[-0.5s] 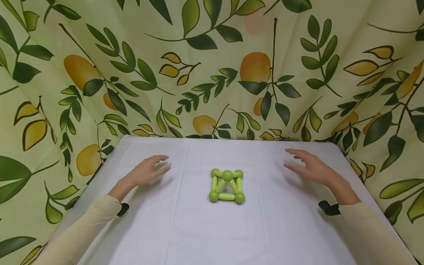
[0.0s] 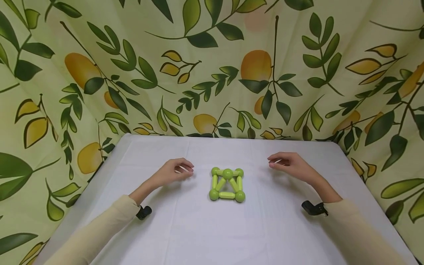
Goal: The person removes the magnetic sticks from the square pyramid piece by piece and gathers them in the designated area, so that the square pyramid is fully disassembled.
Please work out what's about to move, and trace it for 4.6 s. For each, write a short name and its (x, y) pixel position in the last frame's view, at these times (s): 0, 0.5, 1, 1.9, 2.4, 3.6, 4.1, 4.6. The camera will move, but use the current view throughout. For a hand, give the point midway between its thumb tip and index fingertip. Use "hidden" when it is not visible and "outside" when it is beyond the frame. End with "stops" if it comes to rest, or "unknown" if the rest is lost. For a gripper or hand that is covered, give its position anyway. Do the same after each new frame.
green magnetic ball: (228, 174) (228, 174) (228, 174) (228, 174) (228, 174) (227, 173) (227, 172) (232, 165)
left hand: (193, 172) (212, 179) (219, 185) (222, 188) stops
right hand: (273, 163) (256, 164) (243, 170) (230, 176) (228, 177) (227, 177) (227, 177) (232, 168)

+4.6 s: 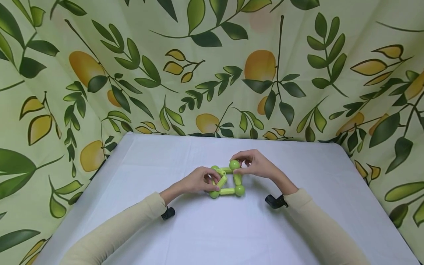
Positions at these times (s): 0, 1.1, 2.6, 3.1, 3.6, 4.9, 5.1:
green magnetic ball: (235, 165) (234, 167) (244, 154) (265, 155) (263, 155) stops
right hand: (234, 168) (233, 169) (245, 157) (267, 156) (266, 156) (263, 155) (263, 155)

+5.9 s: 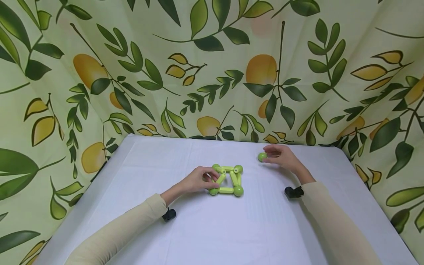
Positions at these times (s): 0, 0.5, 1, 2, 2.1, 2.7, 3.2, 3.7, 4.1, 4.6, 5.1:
light green magnetic stick: (237, 170) (237, 170) (237, 170) (236, 170) (236, 170) (236, 169) (236, 164) (242, 163) (251, 163) (257, 163) (267, 163)
right hand: (267, 155) (261, 155) (255, 166) (239, 172) (238, 172) (238, 171) (237, 169) (244, 169) (252, 168) (259, 168) (270, 168)

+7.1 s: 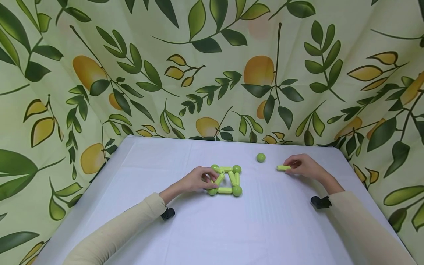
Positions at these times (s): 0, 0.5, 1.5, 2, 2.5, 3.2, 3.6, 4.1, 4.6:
right hand: (289, 170) (288, 171) (289, 169) (285, 164) (267, 170) (252, 181) (245, 181) (238, 183) (236, 183)

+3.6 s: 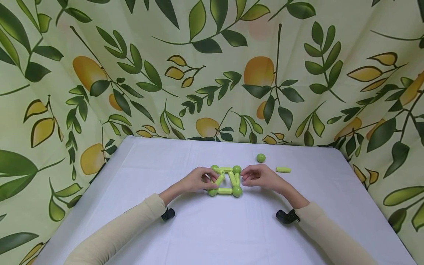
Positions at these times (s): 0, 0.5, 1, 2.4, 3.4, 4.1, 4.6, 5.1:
light green magnetic stick: (233, 179) (232, 179) (232, 178) (228, 178) (224, 175) hidden hidden hidden
right hand: (245, 182) (239, 184) (236, 184) (233, 181) (225, 179) stops

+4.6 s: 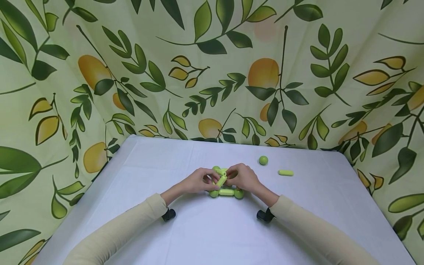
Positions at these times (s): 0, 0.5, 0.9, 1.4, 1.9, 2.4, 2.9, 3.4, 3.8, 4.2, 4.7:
light green magnetic stick: hidden hidden hidden (232, 177) (244, 174) (259, 175) (275, 178) (293, 178) (305, 176) stops
right hand: (227, 181) (227, 182) (228, 183) (234, 180) (246, 177) (260, 179) (277, 180) (296, 180) (308, 177) stops

